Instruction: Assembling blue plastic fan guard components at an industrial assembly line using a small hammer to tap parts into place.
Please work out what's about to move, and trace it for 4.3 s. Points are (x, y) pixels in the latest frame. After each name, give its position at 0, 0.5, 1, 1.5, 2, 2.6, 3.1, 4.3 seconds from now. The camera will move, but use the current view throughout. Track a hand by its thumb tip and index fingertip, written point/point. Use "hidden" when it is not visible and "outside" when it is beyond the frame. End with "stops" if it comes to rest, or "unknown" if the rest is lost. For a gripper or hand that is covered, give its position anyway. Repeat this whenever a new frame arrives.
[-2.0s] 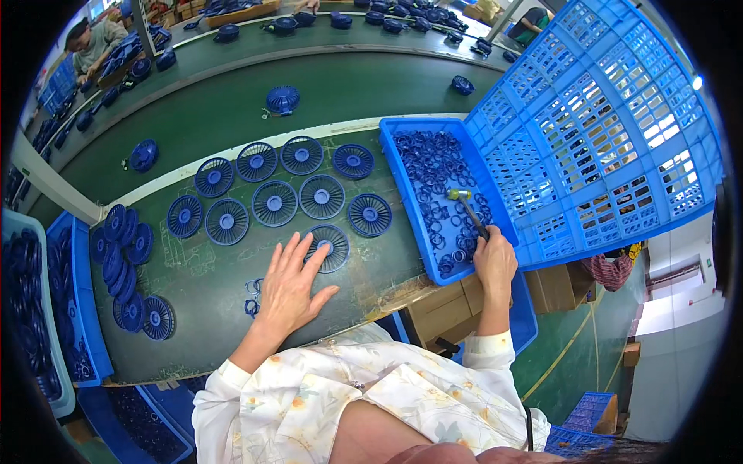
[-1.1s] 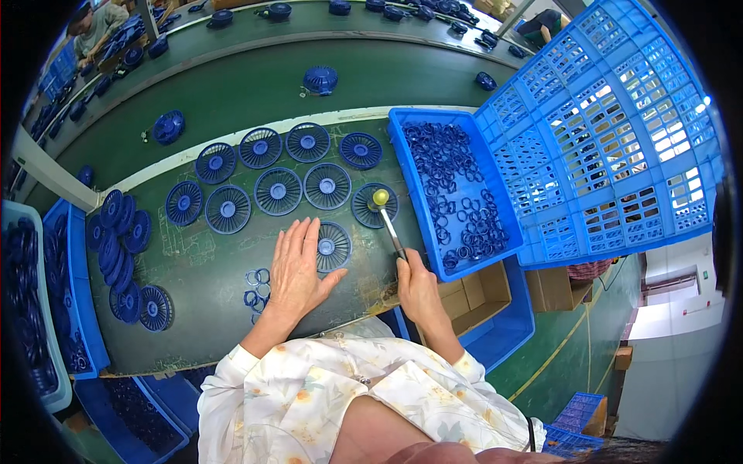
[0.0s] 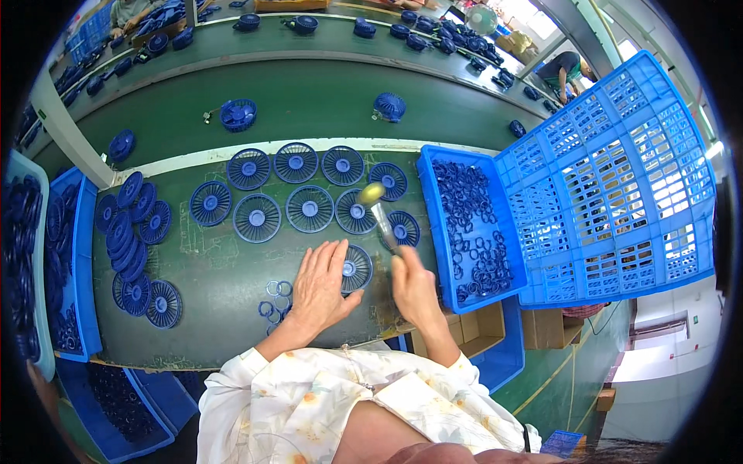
small yellow-headed hammer: (383, 223) (381, 230) (384, 284) (379, 168) (366, 174) (320, 153) (331, 219) (279, 177)
left hand: (355, 292)/(342, 241) (356, 288)/(340, 234) (353, 287)/(336, 233) (355, 286)/(336, 234) (305, 280)/(289, 248) (297, 313)/(275, 274) (220, 437)/(294, 326) (193, 440)/(265, 358)
right hand: (399, 255)/(401, 249) (398, 265)/(399, 259) (397, 315)/(396, 302) (391, 209)/(389, 205) (383, 200)/(387, 203) (338, 185)/(343, 188) (357, 248)/(361, 245) (303, 210)/(311, 209)

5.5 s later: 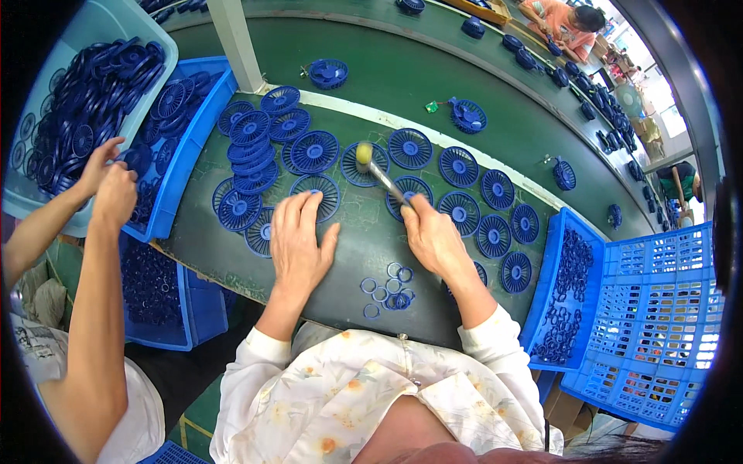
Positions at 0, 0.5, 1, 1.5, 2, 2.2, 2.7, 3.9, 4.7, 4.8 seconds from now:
small yellow-headed hammer: (385, 181) (404, 242) (402, 244) (366, 264) (385, 260) (392, 234) (337, 170) (358, 187) (308, 264) (311, 263)
round blue fan guard: (410, 197) (410, 197) (415, 198) (426, 189) stops
round blue fan guard: (265, 232) (265, 232) (289, 237) (341, 252) stops
round blue fan guard: (316, 197) (361, 232) (375, 224) (392, 220) stops
round blue fan guard: (315, 152) (315, 152) (315, 152) (315, 152) (314, 158) (297, 218) (283, 258) (282, 256) (285, 253) (288, 252)
round blue fan guard: hidden hidden hidden hidden hidden (305, 158) (300, 158) (330, 181) stops
left hand: (332, 229)/(324, 203) (364, 268)/(365, 254) (309, 258)/(302, 239) (320, 266)/(311, 248) (315, 186)/(312, 172) (299, 246)/(296, 239) (302, 277)/(281, 250) (303, 272)/(264, 234) (305, 268)/(261, 231) (304, 265)/(265, 228)
right hand: (408, 211)/(414, 209) (417, 278)/(423, 274) (423, 274)/(432, 272) (395, 290)/(402, 282) (408, 290)/(410, 282) (411, 268)/(414, 265) (361, 197)/(368, 195) (377, 223)/(387, 222) (341, 287)/(349, 275) (346, 284)/(354, 274)

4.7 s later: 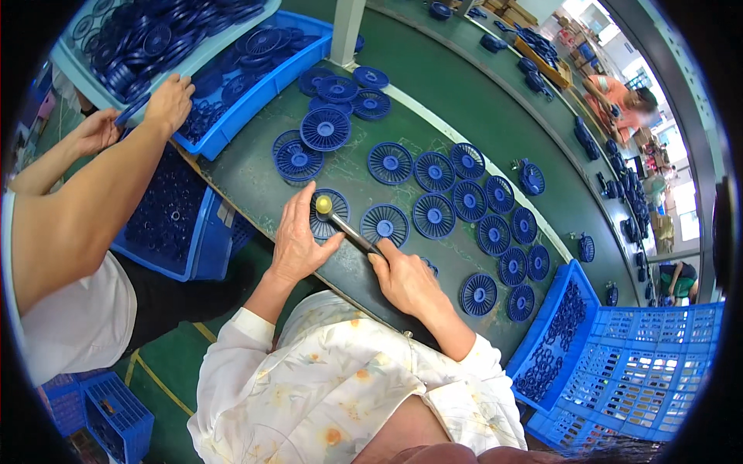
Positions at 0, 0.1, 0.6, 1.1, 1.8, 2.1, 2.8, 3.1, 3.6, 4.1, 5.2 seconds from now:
small yellow-headed hammer: (347, 230) (350, 230) (510, 298) (492, 235) (570, 204) (558, 230) (514, 255) (518, 257) (524, 260) (531, 274) (531, 274)
round blue fan guard: (434, 172) (434, 172) (434, 172) (467, 150) hidden hidden hidden hidden hidden hidden hidden
round blue fan guard: (467, 161) (467, 161) (467, 161) (490, 144) hidden hidden hidden hidden hidden hidden hidden
round blue fan guard: (498, 194) (498, 194) (498, 194) (519, 177) hidden hidden hidden hidden hidden hidden hidden
round blue fan guard: (522, 225) (522, 225) (522, 225) (535, 204) hidden hidden hidden hidden hidden hidden hidden
round blue fan guard: (536, 262) (536, 262) (536, 262) (554, 242) hidden hidden hidden hidden hidden hidden hidden
round blue fan guard: (469, 201) (469, 201) (469, 201) (494, 174) hidden hidden hidden hidden hidden hidden hidden
round blue fan guard: (493, 234) (493, 234) (493, 234) (515, 207) hidden hidden hidden hidden hidden hidden hidden
round blue fan guard: (513, 266) (513, 266) (513, 266) (531, 235) hidden hidden hidden hidden hidden hidden hidden
round blue fan guard: (520, 303) (520, 303) (520, 303) (536, 271) hidden hidden hidden hidden hidden hidden hidden
round blue fan guard: (477, 293) (477, 293) (477, 293) (504, 244) hidden hidden hidden hidden hidden hidden hidden
round blue fan guard: (384, 227) (384, 227) (387, 231) (428, 201) hidden hidden hidden hidden hidden hidden hidden
round blue fan guard: (433, 216) (433, 216) (433, 216) (469, 198) hidden hidden hidden hidden hidden hidden hidden
round blue fan guard: (326, 213) (330, 213) (369, 208) (417, 172) hidden hidden hidden hidden hidden hidden hidden
round blue fan guard: (390, 164) (390, 164) (390, 164) (464, 134) (613, 243) stops
round blue fan guard: hidden hidden hidden hidden hidden hidden hidden (506, 225) (531, 259) stops
round blue fan guard: hidden hidden hidden hidden hidden hidden hidden (466, 192) (497, 223) stops
round blue fan guard: hidden hidden hidden hidden hidden hidden hidden (442, 209) (454, 221) stops
left hand: (339, 235)/(312, 185) (339, 232)/(318, 183) (374, 253)/(375, 178) (423, 218)/(434, 151) (513, 185)/(516, 149) (405, 148)/(386, 94) (425, 176)/(419, 130) (477, 265)/(495, 233) (463, 226)/(476, 189) (405, 141)/(384, 104) (409, 172)/(416, 132)
right hand: (373, 259)/(380, 252) (377, 259)/(384, 254) (483, 318)/(493, 312) (480, 259)/(494, 242) (557, 216)/(568, 212) (539, 237)/(545, 230) (496, 264)/(503, 255) (503, 266)/(508, 258) (507, 269)/(510, 262) (516, 273)/(518, 268) (515, 274)/(517, 269)

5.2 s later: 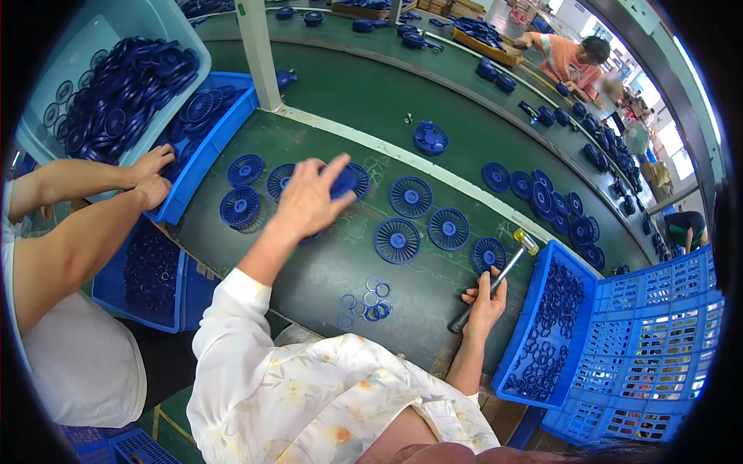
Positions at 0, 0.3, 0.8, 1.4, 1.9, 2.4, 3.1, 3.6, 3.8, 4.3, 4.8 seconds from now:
small yellow-headed hammer: (506, 269) (504, 268) (504, 269) (488, 266) (495, 285) (490, 270) (453, 232) (427, 215) (433, 235) (417, 266) (374, 268)
round blue fan guard: (339, 183) (353, 247) stops
round blue fan guard: (240, 206) (240, 206) (241, 203) (305, 275) stops
left hand: (347, 196)/(344, 156) (363, 273)/(365, 218) (256, 209)/(239, 185) (324, 301)/(314, 251) (320, 294)/(312, 249) (319, 294)/(311, 252) (322, 293)/(315, 251) stops
right hand: (487, 273)/(491, 268) (484, 272)/(488, 266) (485, 272)/(489, 266) (472, 292)/(476, 282) (492, 310)/(501, 299) (484, 299)/(492, 286) (453, 265)/(459, 252) (438, 242)/(442, 233) (438, 271)/(443, 259) (428, 297)/(433, 285) (392, 298)/(397, 287)

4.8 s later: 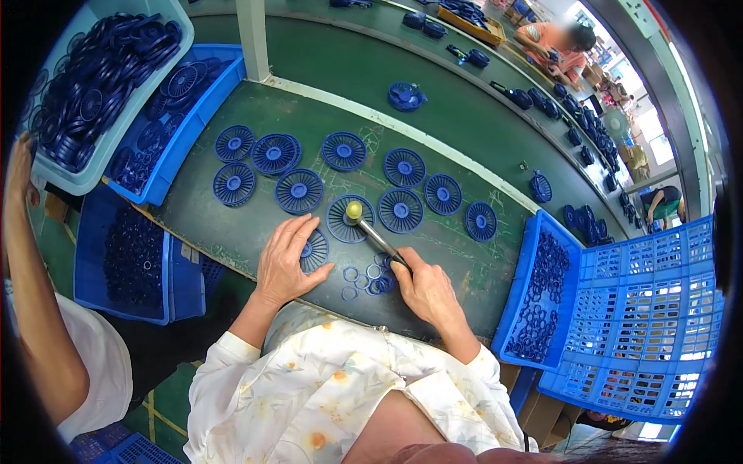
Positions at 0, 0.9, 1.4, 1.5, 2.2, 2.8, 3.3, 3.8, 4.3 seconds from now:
small yellow-headed hammer: (375, 237) (368, 165) (338, 180) (330, 181) (396, 198) (406, 213) (442, 228) (461, 239) (453, 235)
round blue fan guard: (344, 151) (343, 152) (360, 139) stops
round blue fan guard: (300, 191) (300, 191) (300, 191) (300, 191) (373, 184) (463, 183) stops
round blue fan guard: (308, 249) (308, 249) (308, 249) (308, 249) (315, 240) (387, 198) (421, 208) (451, 218) (451, 218)
round blue fan guard: (274, 153) (274, 153) (274, 153) (274, 153) (274, 153) (274, 153) (274, 153) (366, 181) (402, 171)
left hand: (327, 264)/(316, 219) (329, 271)/(315, 226) (327, 269)/(314, 225) (328, 268)/(314, 226) (333, 261)/(320, 217) (398, 225)/(385, 155) (340, 183)/(317, 138) (354, 202)/(372, 181) (395, 198)/(401, 172)
right hand: (395, 266)/(398, 256) (385, 190)/(389, 182) (362, 211)/(363, 198) (350, 216)/(351, 199) (413, 230)/(418, 221) (419, 248)/(423, 237) (446, 259)/(449, 252) (462, 269)/(464, 265) (452, 264)/(454, 258)

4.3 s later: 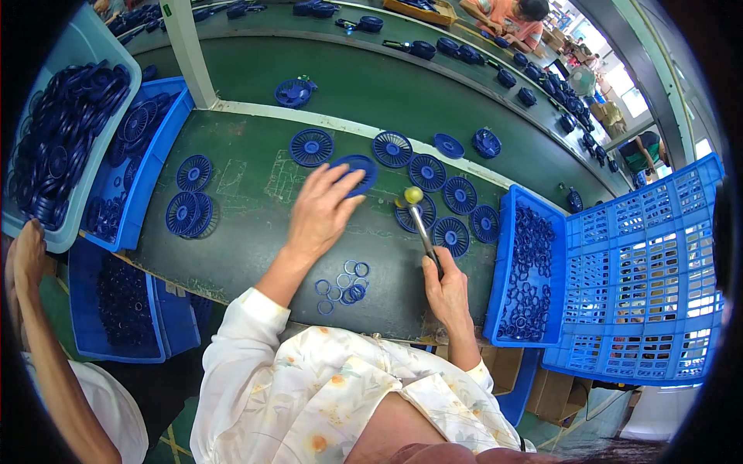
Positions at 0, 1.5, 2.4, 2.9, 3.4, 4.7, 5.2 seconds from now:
small yellow-headed hammer: (421, 229) (376, 232) (338, 233) (322, 218) (283, 194) (320, 234) (337, 208)
round blue fan guard: hidden (331, 220) (309, 222) stops
round blue fan guard: hidden (222, 186) (309, 221) stops
round blue fan guard: (194, 173) (194, 173) (194, 173) (194, 173) (266, 193) (295, 212) (318, 208)
round blue fan guard: (182, 212) (182, 212) (182, 212) (182, 212) (187, 211) (190, 192) (265, 191)
round blue fan guard: (199, 216) (199, 216) (199, 216) (199, 216) hidden (204, 217) (240, 225)
left hand: (354, 202)/(355, 174) (333, 228)/(302, 176) (319, 249)/(284, 200) (281, 240)/(236, 198) (215, 216)/(175, 196) (218, 209)/(185, 187) (265, 232)/(240, 188)
right hand: (425, 258)/(428, 252) (395, 260)/(397, 250) (362, 255)/(364, 245) (347, 246)/(348, 233) (308, 221)/(314, 211) (347, 252)/(352, 241) (355, 237)/(359, 228)

